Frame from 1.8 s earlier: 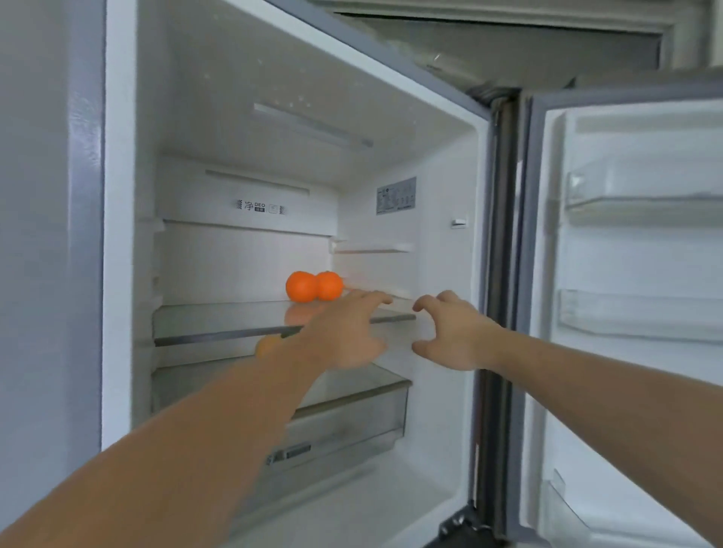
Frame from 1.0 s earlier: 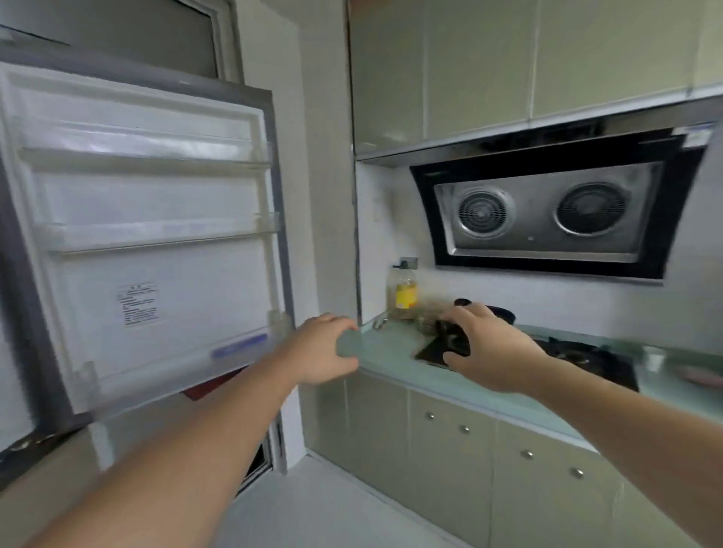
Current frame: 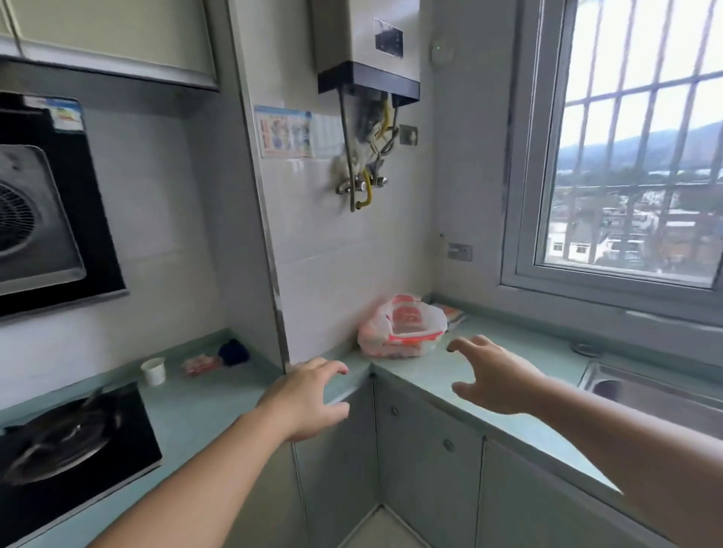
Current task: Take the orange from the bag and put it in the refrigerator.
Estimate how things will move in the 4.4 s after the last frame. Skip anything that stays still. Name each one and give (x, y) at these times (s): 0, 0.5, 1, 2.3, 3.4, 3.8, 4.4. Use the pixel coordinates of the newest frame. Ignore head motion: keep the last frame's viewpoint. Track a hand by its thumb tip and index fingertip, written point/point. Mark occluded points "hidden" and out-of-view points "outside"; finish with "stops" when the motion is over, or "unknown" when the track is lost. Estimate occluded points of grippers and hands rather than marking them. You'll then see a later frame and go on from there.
orange: hidden hidden hidden (370, 334) (403, 287) (442, 294) (683, 418)
orange: hidden hidden hidden (376, 326) (423, 287) (467, 305) outside
left hand: (349, 401)/(349, 367) (400, 336)/(397, 319) (399, 314)/(395, 307) (372, 336)/(371, 324) (408, 295)/(407, 277) (448, 286)/(447, 285) (716, 406)/outside
right hand: (449, 383)/(445, 343) (451, 332)/(448, 313) (427, 309)/(427, 298) (379, 328)/(372, 323) (416, 286)/(421, 284) (469, 294)/(467, 300) outside

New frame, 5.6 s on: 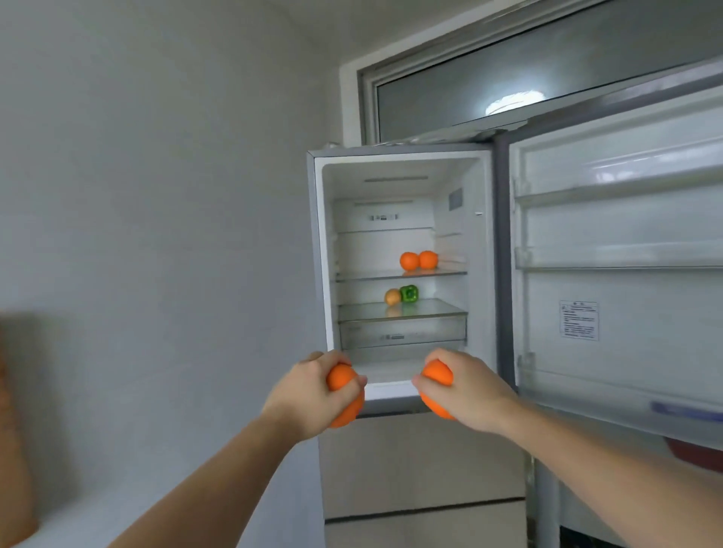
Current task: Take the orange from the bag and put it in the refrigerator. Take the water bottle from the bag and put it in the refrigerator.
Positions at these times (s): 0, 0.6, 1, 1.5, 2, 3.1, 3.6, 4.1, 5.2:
orange: (345, 394) (391, 313) (387, 266) (378, 267) (372, 266) (360, 259) (360, 259) hidden hidden
orange: (438, 389) (434, 308) (420, 266) (407, 264) (390, 266) hidden (375, 262) hidden hidden
left hand: (364, 375)/(353, 360) (407, 300)/(395, 288) (397, 260)/(387, 253) (389, 265)/(385, 256) (374, 267)/(373, 253) (388, 265)/(395, 254) (452, 310)/(462, 293) outside unknown
right hand: (413, 376)/(426, 376) (418, 304)/(425, 303) (415, 268)/(419, 259) (400, 267)/(405, 254) (388, 266)/(389, 259) (411, 268)/(417, 249) (487, 310)/(495, 281) outside unknown

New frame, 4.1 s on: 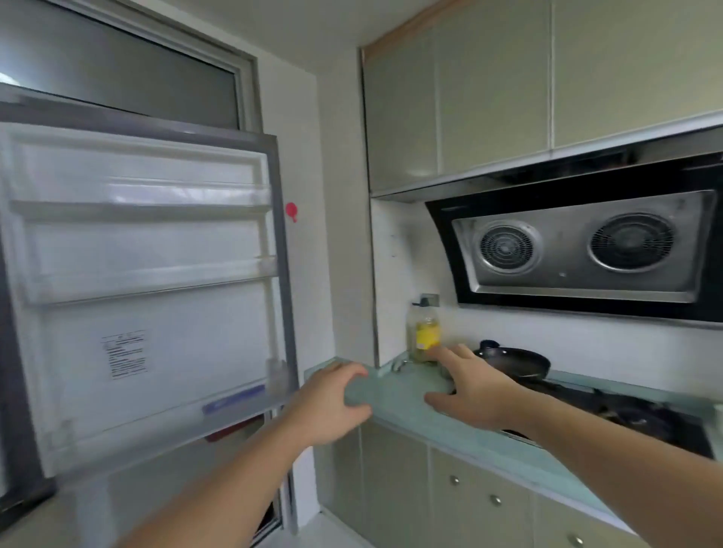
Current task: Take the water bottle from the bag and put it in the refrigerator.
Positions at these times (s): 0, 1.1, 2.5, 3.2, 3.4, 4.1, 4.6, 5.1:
left hand: (372, 407)/(369, 375) outside outside outside outside outside outside outside
right hand: (423, 395)/(421, 349) outside unknown

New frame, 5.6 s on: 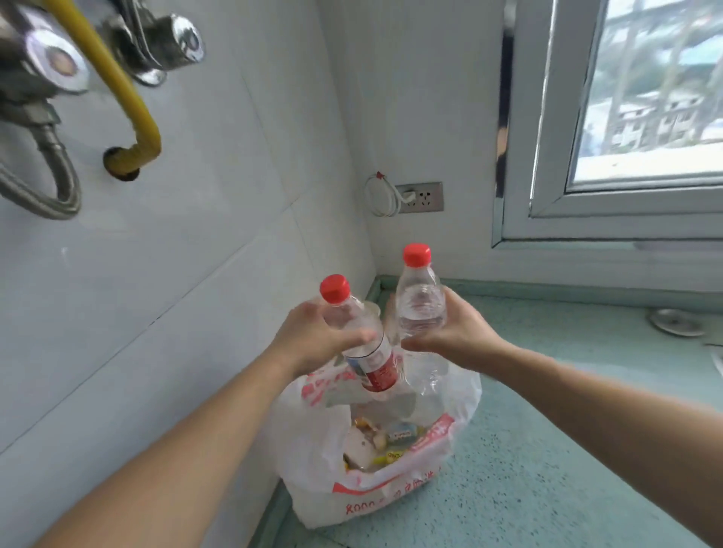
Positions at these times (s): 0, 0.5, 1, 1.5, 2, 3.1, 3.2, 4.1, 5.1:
water bottle with red label: (361, 342) (611, 483) hidden hidden hidden hidden hidden hidden hidden
clear unlabeled water bottle: (421, 320) outside hidden hidden hidden hidden hidden hidden hidden
left hand: (377, 334)/(367, 322) (639, 357)/(645, 361) unknown
right hand: (402, 348)/(414, 301) outside unknown

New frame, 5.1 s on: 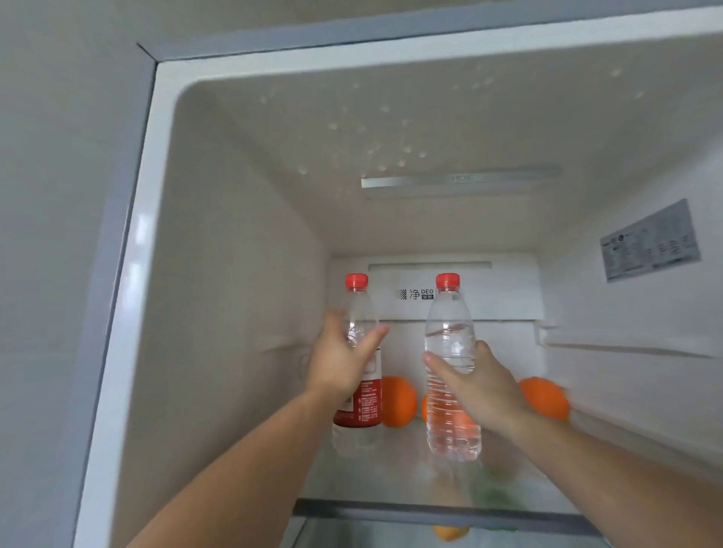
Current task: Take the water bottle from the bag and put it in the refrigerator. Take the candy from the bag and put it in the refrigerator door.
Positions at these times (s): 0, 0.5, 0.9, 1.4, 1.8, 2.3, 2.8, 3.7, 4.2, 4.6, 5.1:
clear unlabeled water bottle: (451, 371) (410, 366) (410, 365) (408, 367) (408, 367) (408, 367) hidden hidden hidden hidden hidden
left hand: (384, 325)/(354, 316) (374, 355)/(349, 344) (377, 381)/(331, 339) (379, 399)/(358, 370) (397, 506)/(386, 414) unknown
right hand: (426, 351)/(449, 355) (384, 369)/(398, 370) (390, 371)/(403, 372) (402, 379)/(443, 352) (423, 497)/(453, 449) unknown

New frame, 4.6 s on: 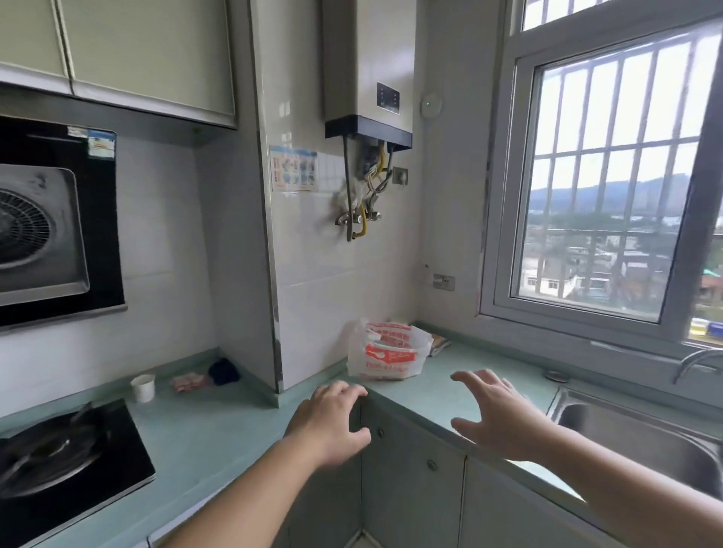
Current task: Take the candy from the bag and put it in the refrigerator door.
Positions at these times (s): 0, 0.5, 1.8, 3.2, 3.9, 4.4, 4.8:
orange and brown wrapped candy: hidden hidden (372, 336) (377, 357) (412, 318) (491, 319) (719, 486)
yellow wrapped candy: hidden hidden (387, 352) (387, 365) (427, 309) (514, 328) outside
left hand: (368, 423)/(368, 387) (369, 366)/(368, 347) (381, 344)/(388, 343) (380, 365)/(382, 368) (417, 318)/(417, 322) (506, 319)/(507, 322) outside
right hand: (447, 416)/(449, 367) (418, 365)/(423, 340) (403, 335)/(398, 335) (389, 366)/(386, 366) (428, 315)/(436, 321) (516, 332)/(532, 346) outside

